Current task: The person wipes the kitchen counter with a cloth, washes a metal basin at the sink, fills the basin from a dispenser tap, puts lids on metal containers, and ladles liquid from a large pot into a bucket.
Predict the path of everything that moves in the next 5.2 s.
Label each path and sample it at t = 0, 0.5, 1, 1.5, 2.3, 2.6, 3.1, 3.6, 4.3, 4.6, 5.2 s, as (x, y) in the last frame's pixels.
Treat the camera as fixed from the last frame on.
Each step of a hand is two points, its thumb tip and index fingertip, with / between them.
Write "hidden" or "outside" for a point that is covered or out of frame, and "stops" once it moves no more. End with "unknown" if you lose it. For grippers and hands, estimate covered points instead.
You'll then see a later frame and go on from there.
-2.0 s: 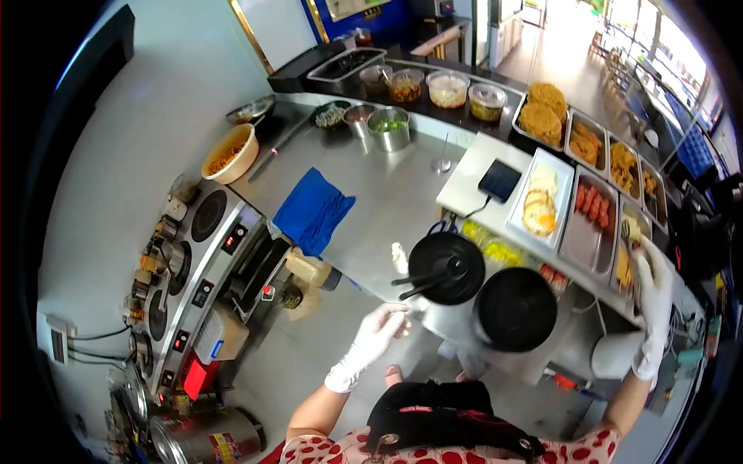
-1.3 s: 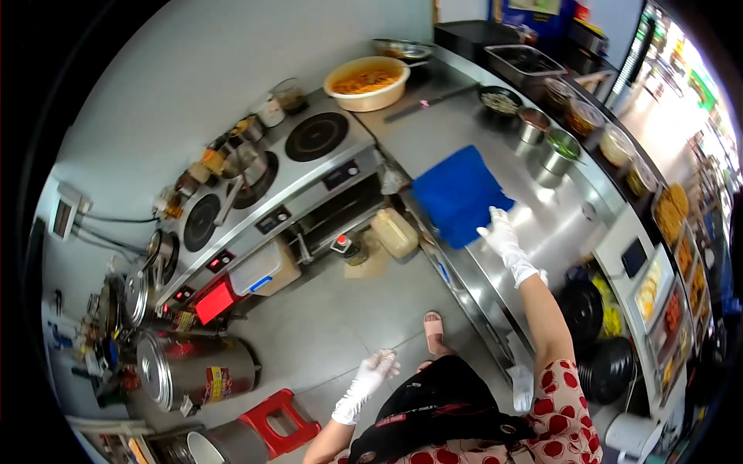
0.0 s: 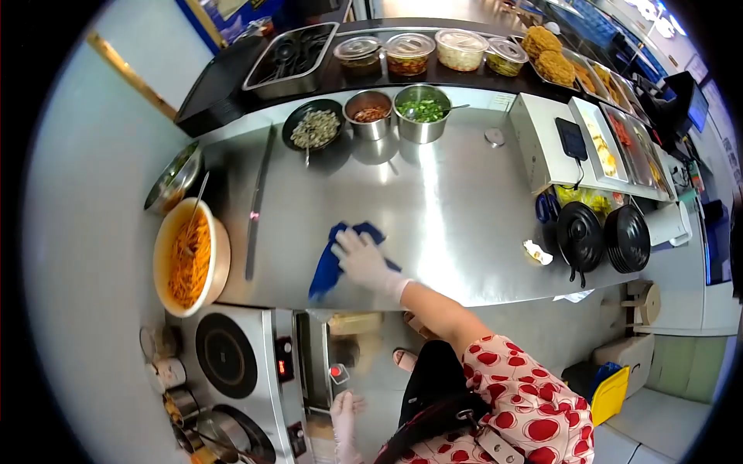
blue cloth: (344, 255) (481, 192) (471, 221) (478, 180) (534, 107) (537, 108) hidden hidden hidden hidden hidden
left hand: (347, 395)/(355, 392) (343, 351)/(351, 351) (355, 357)/(362, 357) (358, 373)/(365, 371) (378, 343)/(385, 343) (385, 337)/(392, 340) (366, 418)/(372, 415) outside outside outside outside
right hand: (345, 264)/(338, 246) (480, 204)/(483, 188) (468, 236)/(464, 219) (490, 191)/(483, 167) (534, 95)/(546, 82) (526, 107)/(531, 96) (527, 99)/(538, 92) (447, 164)/(450, 153) (264, 440)/(266, 436) outside (261, 457)/(271, 463)

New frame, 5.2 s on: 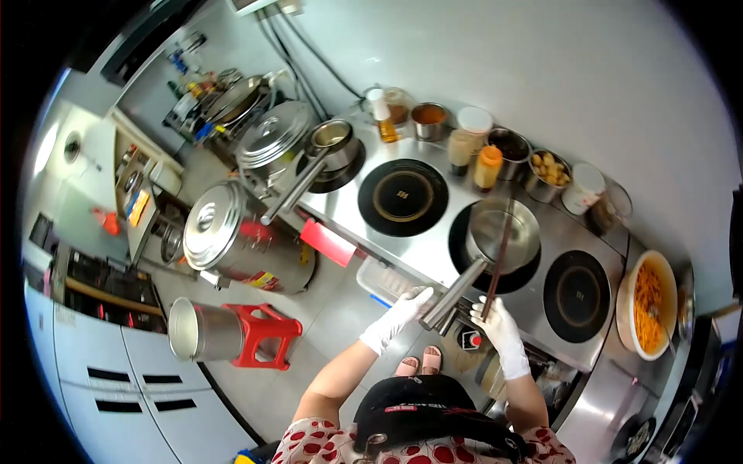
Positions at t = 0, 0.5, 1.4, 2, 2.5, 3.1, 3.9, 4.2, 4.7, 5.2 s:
long-handled steel ladle: (313, 162) (313, 162) (313, 162) (315, 161) (310, 130) (315, 116) (304, 122) (293, 135) stops
round steel pot lid: (274, 135) (274, 135) (274, 135) (274, 135) (274, 135) (274, 135) (259, 96) (243, 102) (239, 111) (244, 111)
left hand: (429, 289)/(431, 292) (346, 391)/(341, 389) (265, 415)/(270, 417) (208, 242)/(209, 243) (251, 140)/(252, 140) (266, 122)/(267, 125) (245, 95)/(246, 99) (232, 101)/(236, 102) (229, 109)/(233, 109) (235, 110)/(238, 111)
right hand: (499, 299)/(482, 299) (419, 386)/(428, 379) (314, 306)/(315, 315) (275, 192)/(272, 198) (266, 179)/(276, 185) (270, 137)/(282, 147) (274, 125)/(284, 127) (282, 124)/(286, 120) (282, 129)/(284, 132) (286, 132)/(288, 129)

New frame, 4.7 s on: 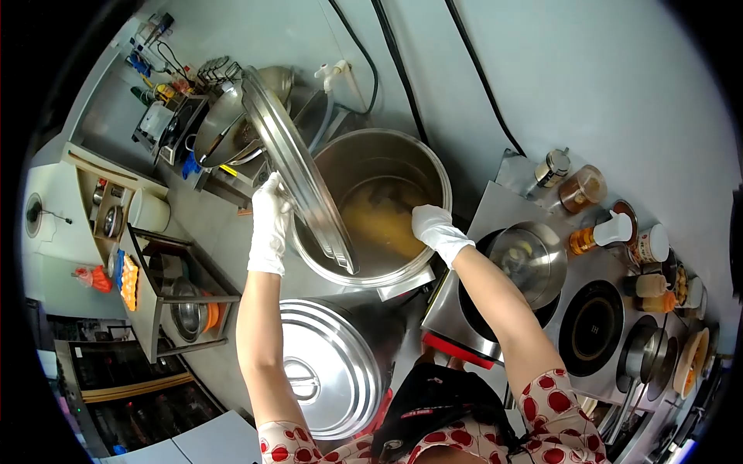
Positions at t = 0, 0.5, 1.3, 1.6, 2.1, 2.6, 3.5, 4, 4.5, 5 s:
long-handled steel ladle: (397, 206) (400, 205) (490, 243) (558, 281) (563, 309) (568, 312) (618, 389) (620, 388) outside hidden
round steel pot lid: (297, 172) (310, 170) (341, 180) (362, 186) (369, 202) stops
steel saucepan: (526, 264) (526, 264) (526, 264) (526, 264) (526, 264) (526, 264) (624, 379) (629, 393) outside hidden
left hand: (275, 174)/(286, 174) (288, 171)/(298, 175) (316, 172)/(320, 183) (339, 171)/(344, 182) (357, 184)/(352, 186) (485, 335)/(476, 324) (572, 422)/(570, 417) (585, 405)/(578, 399) (423, 458)/(423, 456) outside
right hand: (421, 222)/(421, 223) (442, 237)/(440, 226) (577, 359)/(568, 332) (610, 434)/(613, 410) (603, 448)/(604, 428) (600, 444)/(601, 423) outside outside/(609, 455) unknown

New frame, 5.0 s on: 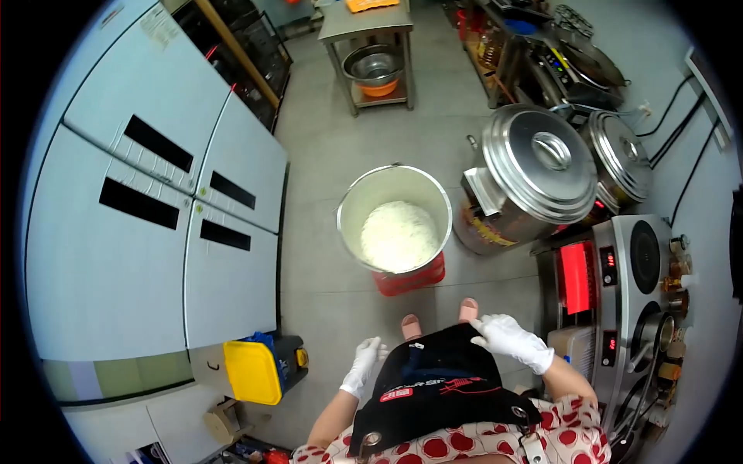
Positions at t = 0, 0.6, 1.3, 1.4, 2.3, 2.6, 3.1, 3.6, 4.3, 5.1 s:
left hand: (378, 338)/(380, 340) (282, 313)/(290, 313) (239, 190)/(238, 199) (242, 167)/(240, 176) (342, 51)/(342, 57) (378, 36)/(378, 41) (429, 21)/(428, 25) (423, 16)/(425, 18) outside outside
right hand: (476, 341)/(479, 327) (322, 320)/(325, 310) (281, 190)/(291, 186) (277, 175)/(287, 172) (381, 63)/(389, 65) (409, 45)/(417, 49) (473, 42)/(479, 49) (470, 3)/(473, 5) outside outside

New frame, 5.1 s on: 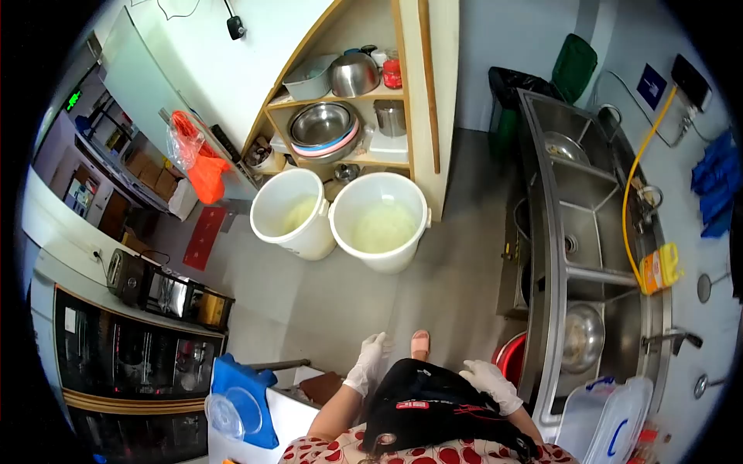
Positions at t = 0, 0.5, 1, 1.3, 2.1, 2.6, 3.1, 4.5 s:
large steel basin: (322, 126) (322, 126) (322, 126) (322, 126) (317, 129) (302, 128) (300, 165) (277, 170)
medium steel basin: (320, 124) (320, 124) (320, 124) (320, 124) (315, 125) (300, 124) (297, 159) (321, 131)
left hand: (384, 334)/(388, 337) (374, 256)/(377, 261) (317, 192)/(321, 198) (302, 155)/(304, 159) (299, 132)/(298, 134) (278, 140)/(278, 138) (268, 179)/(269, 173) (255, 196)/(256, 192)
right hand: (464, 373)/(468, 362) (464, 275)/(468, 271) (444, 211)/(448, 208) (408, 208)/(415, 210) (377, 209)/(389, 214) (362, 180)/(369, 185) (331, 158)/(347, 137) (344, 129)/(347, 131)

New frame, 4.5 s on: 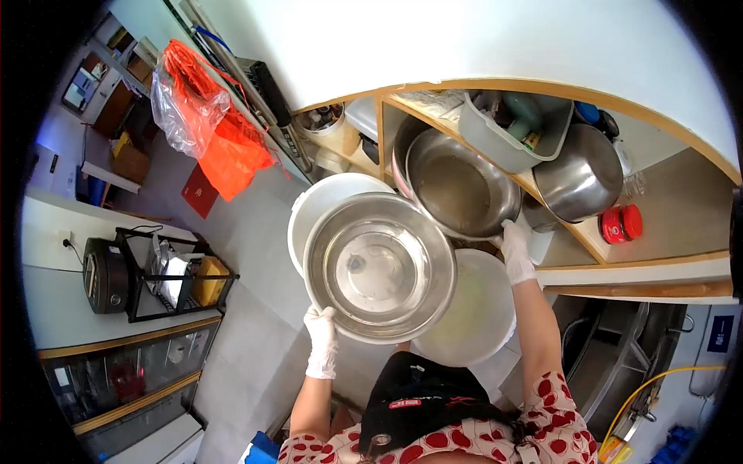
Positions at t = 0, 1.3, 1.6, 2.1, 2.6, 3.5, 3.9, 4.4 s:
large steel basin: (378, 268) (571, 416) (605, 454) (640, 452) (650, 456) (636, 426) (645, 411) (637, 407)
medium steel basin: (460, 186) (483, 186) (483, 186) (483, 186) hidden hidden hidden hidden
left hand: (331, 311)/(331, 300) (552, 411)/(557, 402) (579, 438)/(578, 437) (593, 419)/(591, 419) (611, 418)/(610, 418) (642, 426)/(651, 424) (624, 422)/(631, 414) (615, 414)/(611, 414)
right hand: (501, 221)/(501, 219) (557, 447)/(556, 439) outside outside outside outside (477, 455)/(478, 450) (484, 448)/(483, 445)

